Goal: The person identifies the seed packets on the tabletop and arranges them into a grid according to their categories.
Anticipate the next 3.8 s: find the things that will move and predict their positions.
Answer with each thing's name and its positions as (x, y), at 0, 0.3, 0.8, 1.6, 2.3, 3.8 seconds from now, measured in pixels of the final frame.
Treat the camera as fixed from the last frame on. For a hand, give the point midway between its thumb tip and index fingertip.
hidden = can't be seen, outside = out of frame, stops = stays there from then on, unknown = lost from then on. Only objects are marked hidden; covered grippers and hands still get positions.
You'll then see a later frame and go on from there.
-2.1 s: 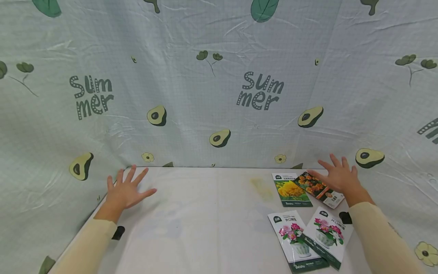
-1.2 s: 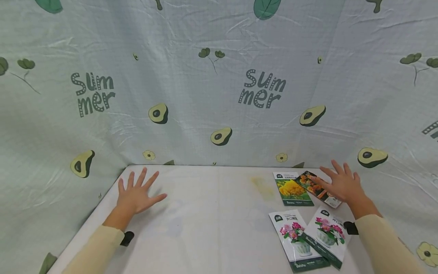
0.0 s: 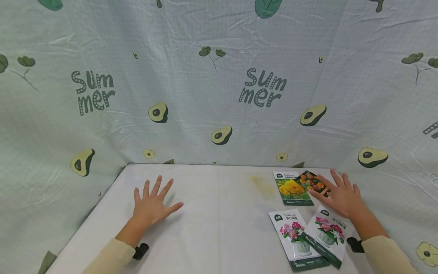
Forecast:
right hand: (313, 184) (313, 187) (315, 191) (314, 198) (314, 203) (315, 211)

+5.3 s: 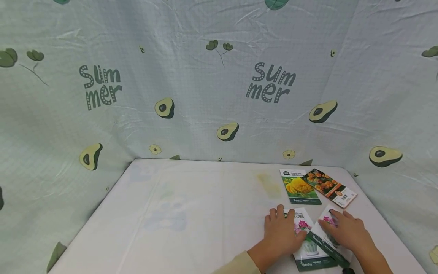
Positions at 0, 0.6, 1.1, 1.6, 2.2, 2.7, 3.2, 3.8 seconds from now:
left hand: (298, 222) (307, 225) (309, 229) (309, 235) (313, 238) (312, 236) (307, 233) (304, 235)

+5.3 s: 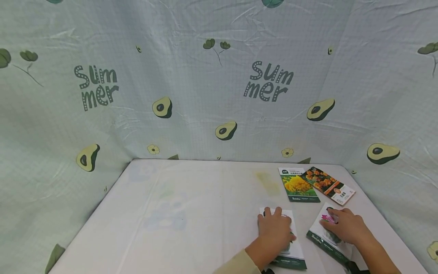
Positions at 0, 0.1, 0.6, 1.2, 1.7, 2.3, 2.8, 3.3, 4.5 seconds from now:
white seed packet with pink flowers: (281, 237) (281, 237) (277, 237) (272, 236) (268, 236) (264, 236) (255, 238) (248, 239) (233, 239)
left hand: (290, 232) (290, 232) (287, 233) (282, 232) (280, 232) (274, 231) (266, 229) (260, 231) (243, 233)

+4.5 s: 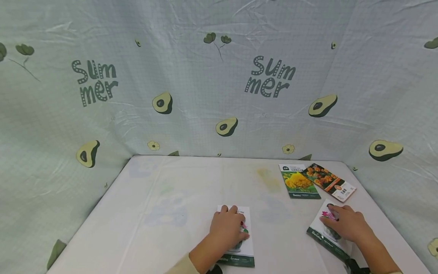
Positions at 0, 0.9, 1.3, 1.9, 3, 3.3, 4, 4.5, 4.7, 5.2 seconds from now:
white seed packet with pink flowers: (233, 235) (222, 236) (219, 236) (216, 237) (211, 238) stops
left hand: (243, 229) (234, 230) (230, 231) (227, 233) (222, 234) stops
right hand: (321, 214) (321, 214) (321, 214) (321, 214) (322, 214) (322, 214) (319, 214) (317, 215) (316, 215) (312, 215)

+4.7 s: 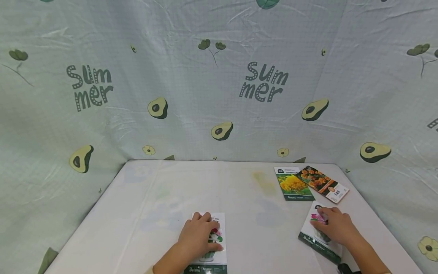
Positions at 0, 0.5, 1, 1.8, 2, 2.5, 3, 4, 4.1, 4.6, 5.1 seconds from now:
white seed packet with pink flowers: (324, 232) (321, 232) (320, 233) (316, 233) (314, 232) (311, 232) (308, 232) (300, 234) (299, 234) (294, 234) (288, 236)
right hand: (311, 217) (307, 217) (305, 218) (298, 218) (297, 218) (293, 219) (289, 220) (282, 222) (281, 222) (275, 225) (270, 226)

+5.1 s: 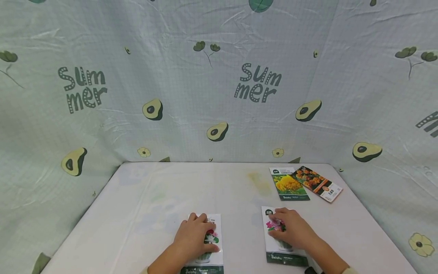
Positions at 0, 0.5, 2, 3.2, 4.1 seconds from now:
white seed packet with pink flowers: (283, 235) (278, 236) (266, 240) (259, 243) (256, 243)
right hand: (266, 226) (261, 228) (247, 232) (241, 235) (238, 235)

